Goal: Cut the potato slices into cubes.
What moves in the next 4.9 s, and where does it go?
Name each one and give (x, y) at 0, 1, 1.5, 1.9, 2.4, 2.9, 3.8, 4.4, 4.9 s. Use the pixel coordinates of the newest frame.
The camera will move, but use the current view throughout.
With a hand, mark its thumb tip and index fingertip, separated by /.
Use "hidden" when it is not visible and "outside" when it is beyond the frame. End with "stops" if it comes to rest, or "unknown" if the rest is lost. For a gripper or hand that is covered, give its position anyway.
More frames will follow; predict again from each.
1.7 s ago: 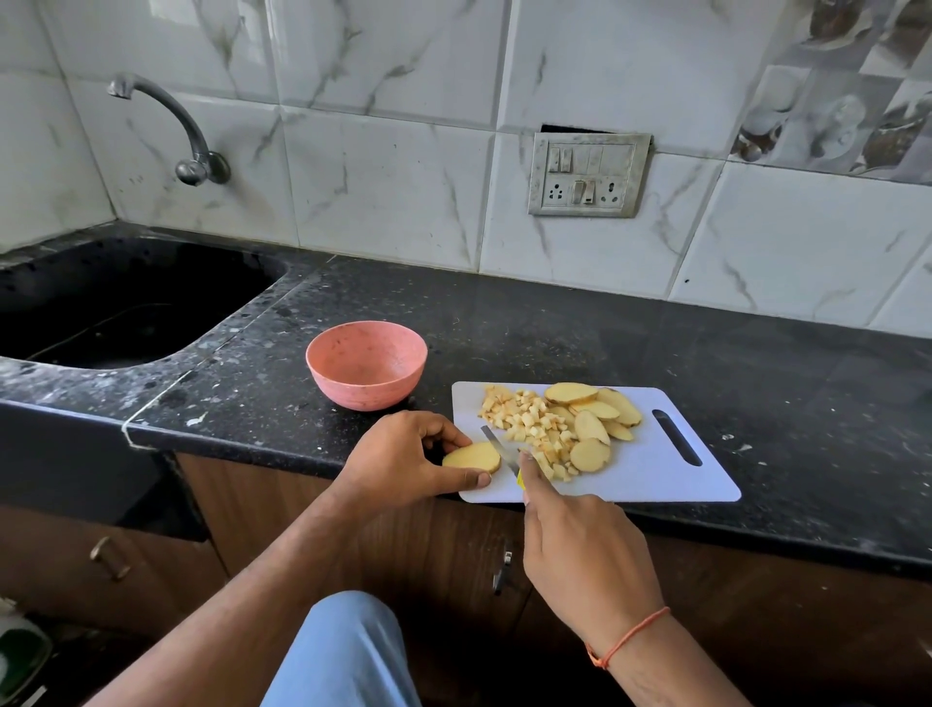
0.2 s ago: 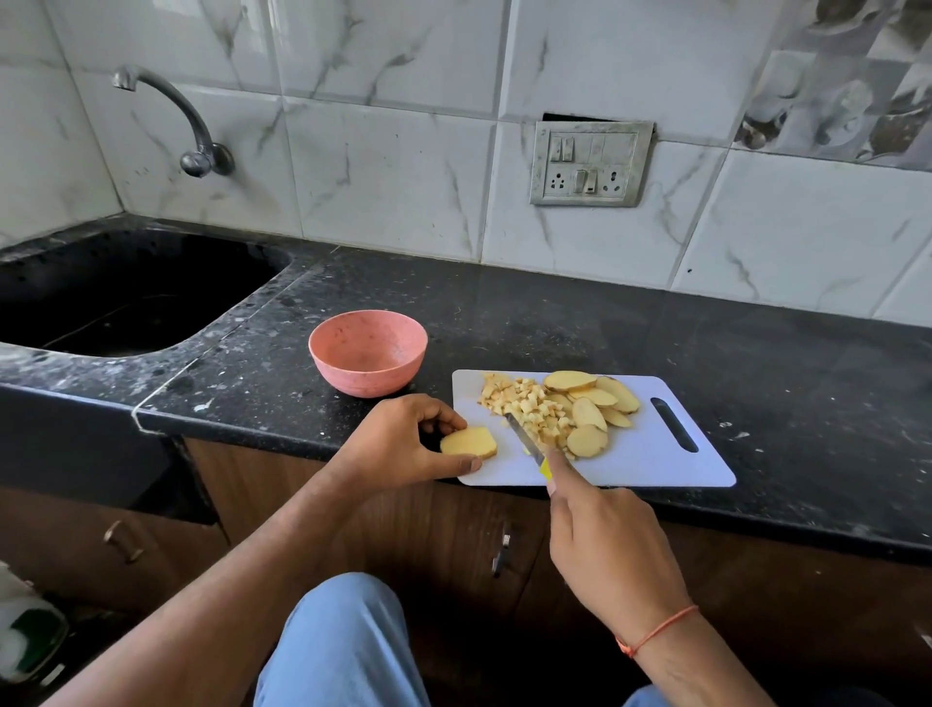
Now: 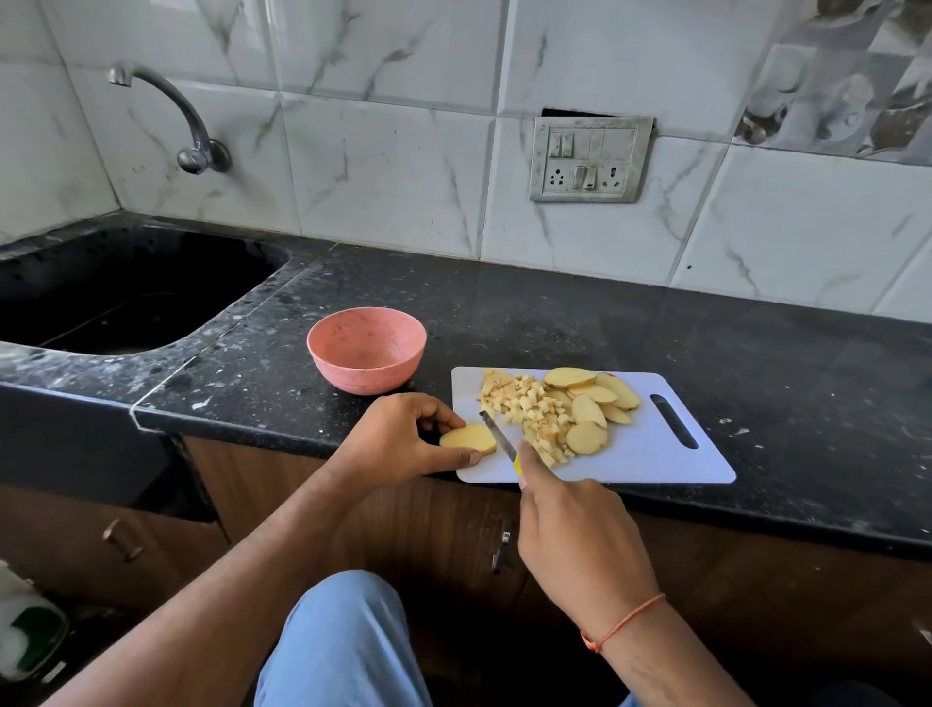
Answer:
small knife with yellow handle: (511, 453) (508, 476) (521, 458) (524, 442) (525, 444) (493, 449) (530, 482) (515, 452) (505, 446)
right hand: (521, 472)/(517, 418) (538, 521)/(521, 449) (535, 483)/(529, 424) (538, 458)/(529, 407) (538, 465)/(534, 411) (517, 479)/(506, 417) (558, 515)/(545, 445) (529, 473)/(524, 418) (518, 466)/(513, 411)

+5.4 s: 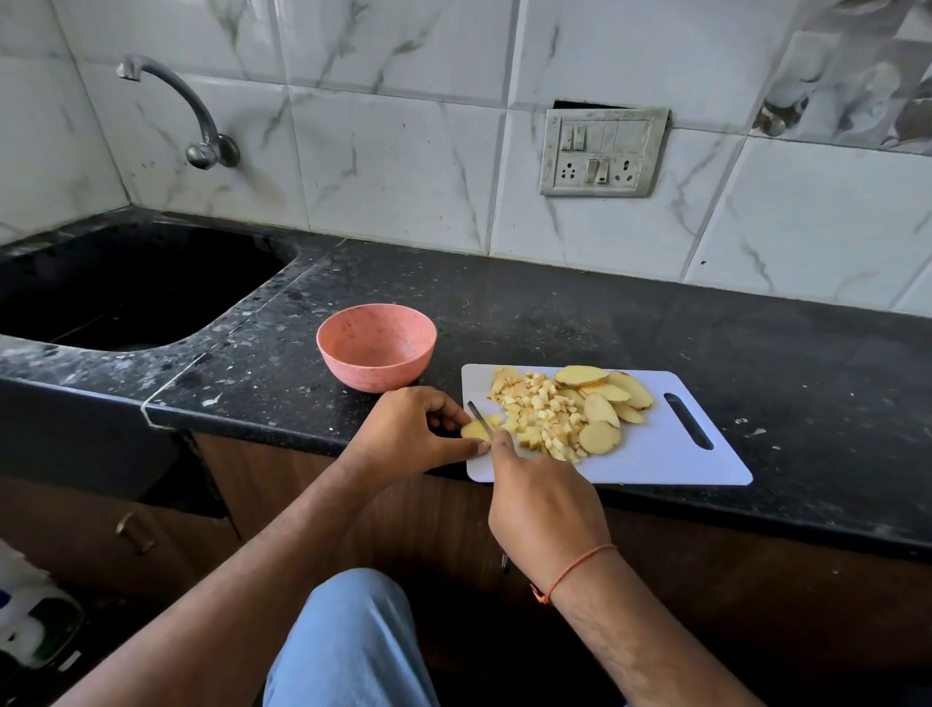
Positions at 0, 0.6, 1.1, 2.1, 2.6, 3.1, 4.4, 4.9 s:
small knife with yellow handle: (491, 434) (531, 489) (536, 465) (500, 453) (493, 448) (536, 481) (515, 445) (499, 453)
right hand: (514, 466)/(500, 405) (561, 526)/(547, 453) (547, 489)/(545, 426) (520, 477)/(512, 417) (522, 488)/(505, 422) (563, 510)/(550, 441) (537, 468)/(526, 412) (517, 476)/(509, 415)

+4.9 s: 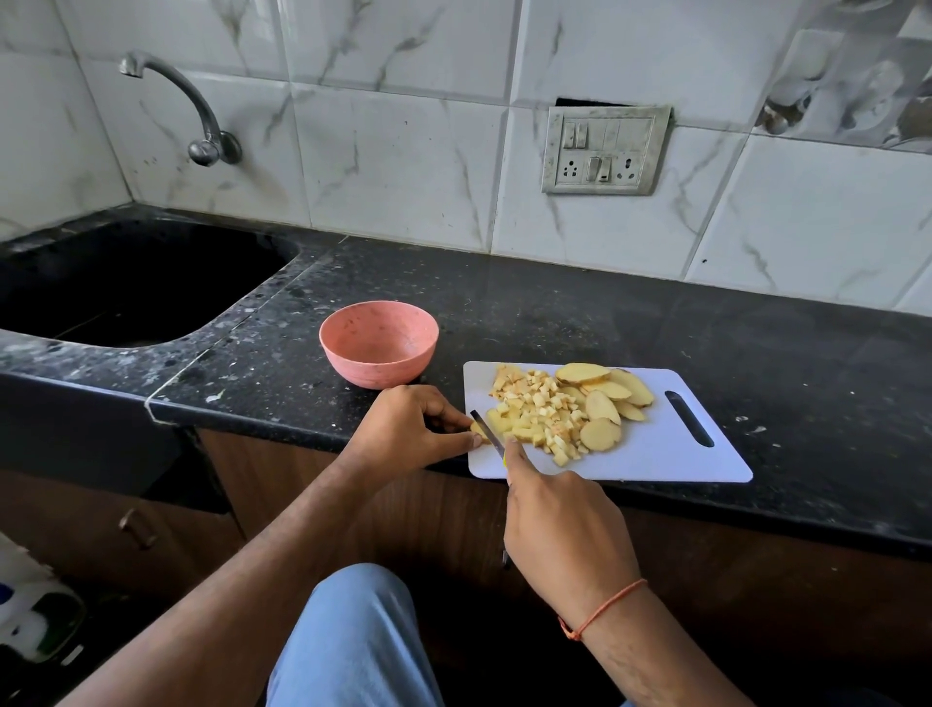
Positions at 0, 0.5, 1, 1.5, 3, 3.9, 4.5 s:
small knife with yellow handle: (501, 449) (488, 438) (523, 478) (596, 407) (673, 372) stops
left hand: (478, 441)/(475, 424) (478, 438)/(471, 424) (479, 437)/(473, 424) (484, 439)/(475, 423) (513, 365)/(518, 348) (531, 378)/(522, 372) (544, 363)/(546, 359)
right hand: (519, 472)/(511, 412) (517, 472)/(499, 412) (553, 514)/(534, 444) (615, 428)/(599, 391) (692, 389)/(690, 363) (691, 388)/(687, 364) (689, 391)/(680, 365)

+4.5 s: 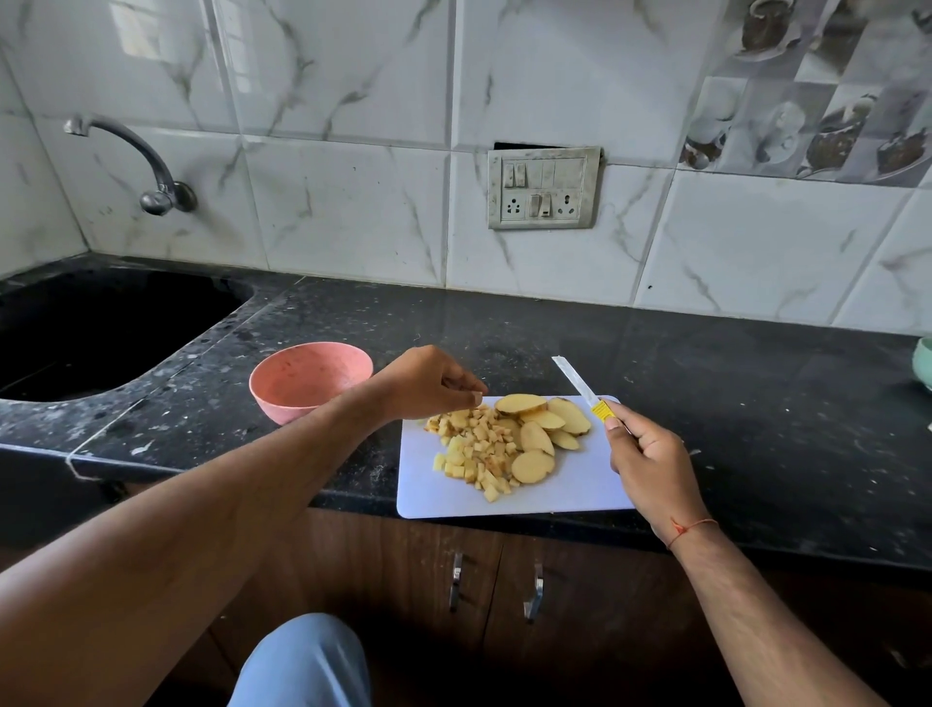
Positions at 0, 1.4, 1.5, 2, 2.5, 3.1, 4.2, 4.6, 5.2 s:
small knife with yellow handle: (594, 402) (594, 402) (594, 402) (593, 400) (594, 402) (595, 401) (455, 495) (475, 480) (468, 468)
oval potato slice: (520, 404) (520, 404) (520, 404) (520, 404) (520, 404) (530, 394) (390, 418) (432, 439) (424, 466)
left hand: (477, 397)/(480, 392) (453, 390)/(457, 392) (452, 374)/(452, 381) (444, 393)/(474, 402) (479, 371)/(498, 376) (526, 414)/(532, 383) (406, 408)/(396, 389) (440, 437)/(412, 430) (426, 489)/(410, 442)
right hand: (613, 419)/(601, 393) (613, 418)/(597, 399) (614, 420)/(597, 398) (614, 422)/(598, 400) (613, 422)/(599, 402) (611, 422)/(601, 401) (475, 536)/(467, 497) (494, 506)/(486, 463) (484, 484)/(480, 448)

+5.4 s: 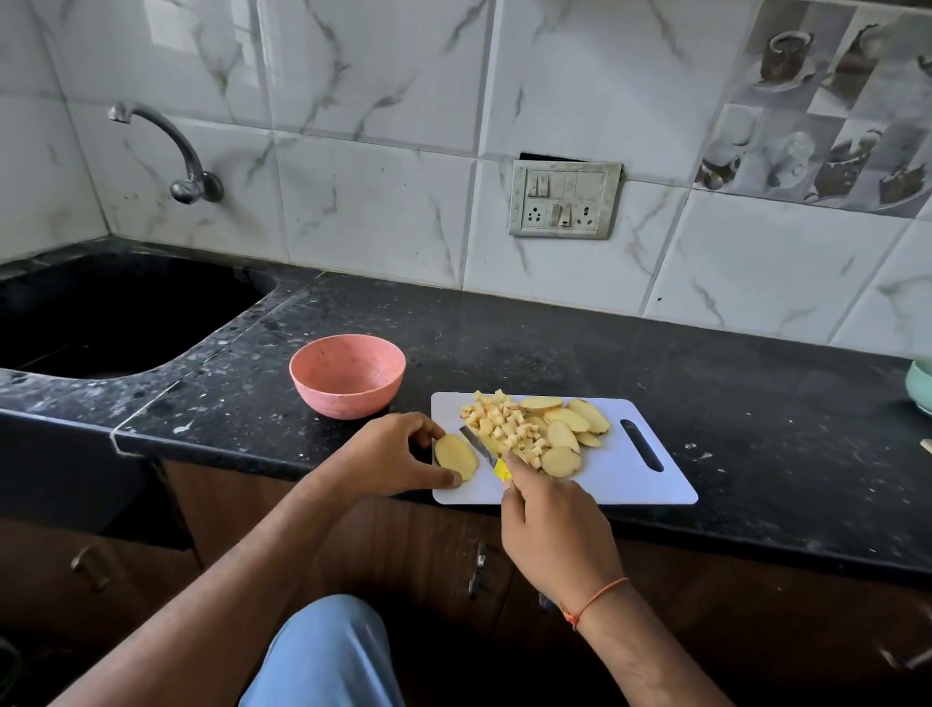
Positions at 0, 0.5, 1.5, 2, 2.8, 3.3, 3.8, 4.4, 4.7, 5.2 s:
small knife with yellow handle: (494, 461) (496, 457) (478, 493) (488, 473) (480, 497) (485, 478) (454, 453) (477, 507) (512, 491) (511, 495)
oval potato slice: (456, 456) (454, 457) (457, 457) (454, 457) (455, 455) (456, 455) (450, 450) (458, 455) (460, 455) (472, 466)
left hand: (459, 479)/(443, 435) (459, 477)/(442, 434) (456, 474)/(440, 436) (454, 478)/(439, 441) (452, 475)/(438, 443) (445, 466)/(437, 444) (447, 468)/(438, 447) (446, 467)/(437, 446) (455, 458)/(437, 439) (481, 440)/(463, 430)
right hand: (506, 477)/(502, 439) (509, 470)/(506, 427) (502, 537)/(486, 472) (504, 488)/(492, 442) (504, 532)/(492, 466) (497, 503)/(493, 443) (465, 483)/(462, 426) (504, 547)/(493, 473) (530, 519)/(527, 451) (531, 527)/(526, 462)

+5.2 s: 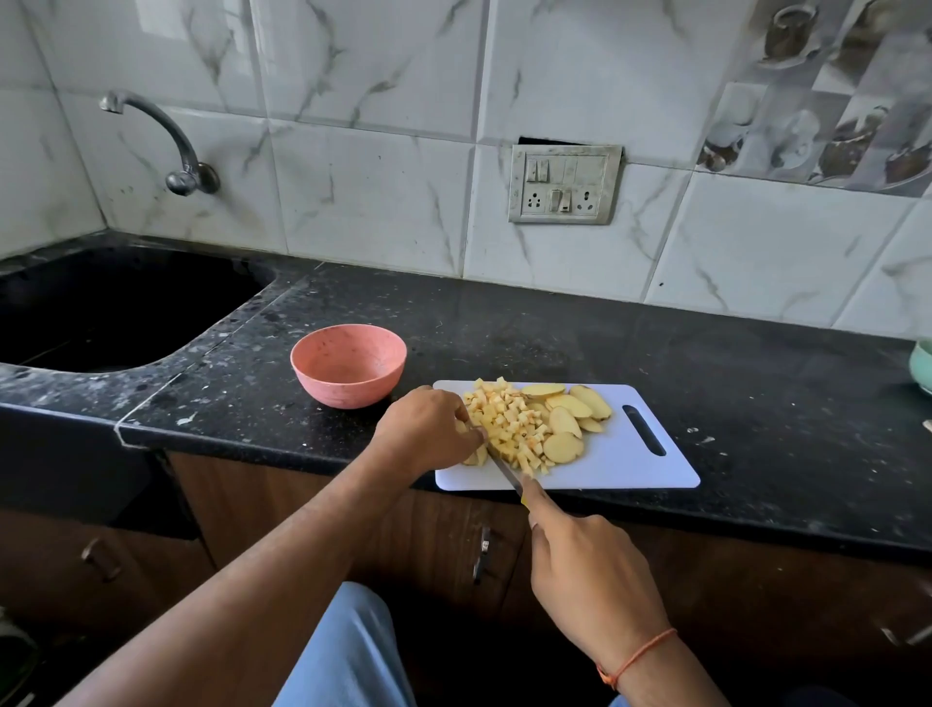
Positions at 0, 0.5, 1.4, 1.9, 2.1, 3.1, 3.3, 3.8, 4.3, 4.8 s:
small knife with yellow handle: (514, 481) (521, 481) (520, 477) (514, 473) (516, 476) (511, 473) (503, 473) (485, 451) (498, 479) (526, 495)
oval potato slice: (475, 453) (473, 460) (454, 444) (460, 452) (459, 452) (456, 454) (457, 450) (467, 448) stops
left hand: (483, 427)/(466, 418) (489, 445)/(461, 434) (461, 462)/(467, 420) (473, 466)/(480, 438) (469, 470)/(461, 450) (466, 468)/(463, 432) (466, 463)/(464, 429) (459, 461)/(459, 447) (462, 460)/(459, 445) (461, 452)/(454, 440)
right hand: (534, 511)/(528, 448) (540, 509)/(534, 452) (534, 501)/(530, 444) (527, 489)/(523, 440) (529, 492)/(525, 442) (522, 498)/(523, 442) (512, 497)/(512, 441) (501, 485)/(493, 431) (511, 519)/(505, 457) (546, 526)/(537, 462)

